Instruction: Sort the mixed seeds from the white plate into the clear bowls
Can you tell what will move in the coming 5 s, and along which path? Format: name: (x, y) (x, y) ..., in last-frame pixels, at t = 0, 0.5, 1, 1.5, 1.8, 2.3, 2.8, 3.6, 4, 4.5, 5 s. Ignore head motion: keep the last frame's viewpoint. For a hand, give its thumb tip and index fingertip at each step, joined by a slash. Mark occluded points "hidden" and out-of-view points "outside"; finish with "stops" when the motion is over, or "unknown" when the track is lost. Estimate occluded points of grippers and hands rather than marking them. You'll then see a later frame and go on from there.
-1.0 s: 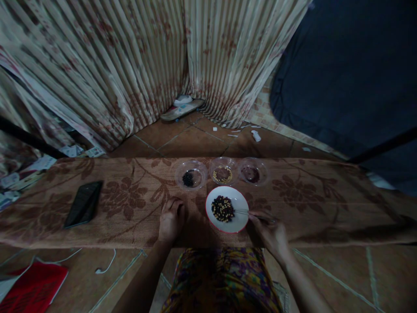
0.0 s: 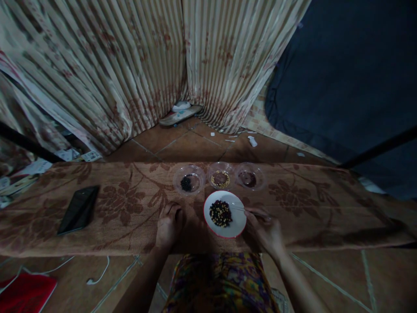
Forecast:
metal tweezers: (248, 211) (243, 212) (244, 210) (250, 186) (250, 207) (244, 214) (242, 213) (242, 213) (242, 213) (249, 188) (248, 211)
right hand: (247, 212)/(245, 211) (241, 213)/(239, 213) (244, 213)/(241, 213) (247, 187)/(245, 188) (249, 207)/(247, 206) (241, 214)/(239, 214) (241, 214)/(238, 215) (240, 213)/(238, 213) (241, 214)/(238, 214) (247, 189)/(244, 189) (247, 211)/(244, 211)

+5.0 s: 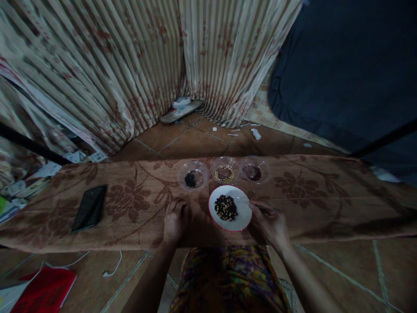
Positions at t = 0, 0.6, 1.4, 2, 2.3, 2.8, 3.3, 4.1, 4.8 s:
metal tweezers: (253, 204) (249, 207) (256, 202) (275, 188) (255, 208) (251, 208) (250, 208) (280, 178) (252, 209)
right hand: (251, 205)/(249, 205) (247, 208)/(245, 208) (257, 202)/(254, 201) (273, 189)/(271, 190) (254, 209)/(252, 208) (249, 209)/(246, 210) (249, 209)/(247, 210) (280, 179)/(278, 179) (251, 210)/(248, 209)

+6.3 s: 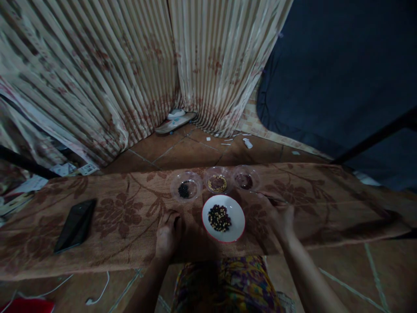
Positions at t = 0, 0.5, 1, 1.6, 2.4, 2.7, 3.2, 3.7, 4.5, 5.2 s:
metal tweezers: (264, 197) (246, 217) (244, 220) (244, 220) (250, 212) (268, 182) (247, 218) (244, 219) (269, 187) (248, 221)
right hand: (260, 196)/(259, 196) (245, 219)/(242, 218) (243, 221)/(241, 221) (243, 220)/(241, 219) (250, 211)/(249, 212) (268, 184)/(266, 185) (247, 217)/(245, 218) (243, 219)/(240, 219) (267, 187)/(267, 189) (248, 220)/(247, 220)

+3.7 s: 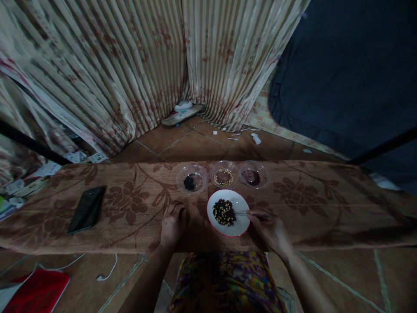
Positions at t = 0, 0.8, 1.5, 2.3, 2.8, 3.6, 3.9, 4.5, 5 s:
metal tweezers: (250, 214) (278, 184) (254, 216) (253, 217) (256, 210) (270, 197) (253, 217) stops
right hand: (248, 214)/(246, 214) (277, 184)/(276, 186) (254, 216)/(252, 215) (251, 217)/(248, 217) (256, 212)/(255, 212) (268, 196)/(267, 197) (252, 218)/(250, 217) stops

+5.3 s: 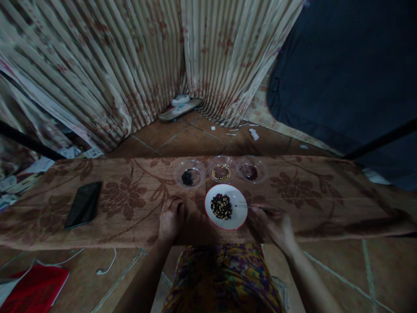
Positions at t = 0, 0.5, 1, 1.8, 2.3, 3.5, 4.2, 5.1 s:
metal tweezers: (252, 207) (276, 176) (245, 204) (240, 203) (244, 200) (240, 201) stops
right hand: (253, 208)/(251, 207) (276, 175)/(276, 177) (243, 206)/(241, 207) (237, 205)/(234, 204) (242, 202)/(239, 202) (237, 202)/(235, 203) stops

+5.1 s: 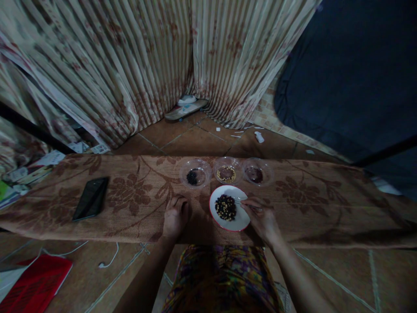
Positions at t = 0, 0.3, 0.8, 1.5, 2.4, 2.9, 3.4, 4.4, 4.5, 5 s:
metal tweezers: (245, 203) (247, 201) (253, 184) (244, 206) (243, 206) (245, 205) (255, 179) (251, 207) (251, 207) (267, 197)
right hand: (242, 204)/(240, 205) (245, 202)/(242, 203) (249, 183)/(247, 183) (241, 208)/(239, 207) (239, 207)/(238, 208) (242, 206)/(240, 207) (253, 179)/(250, 179) (248, 207)/(246, 208) (248, 207)/(246, 208) (265, 196)/(262, 196)

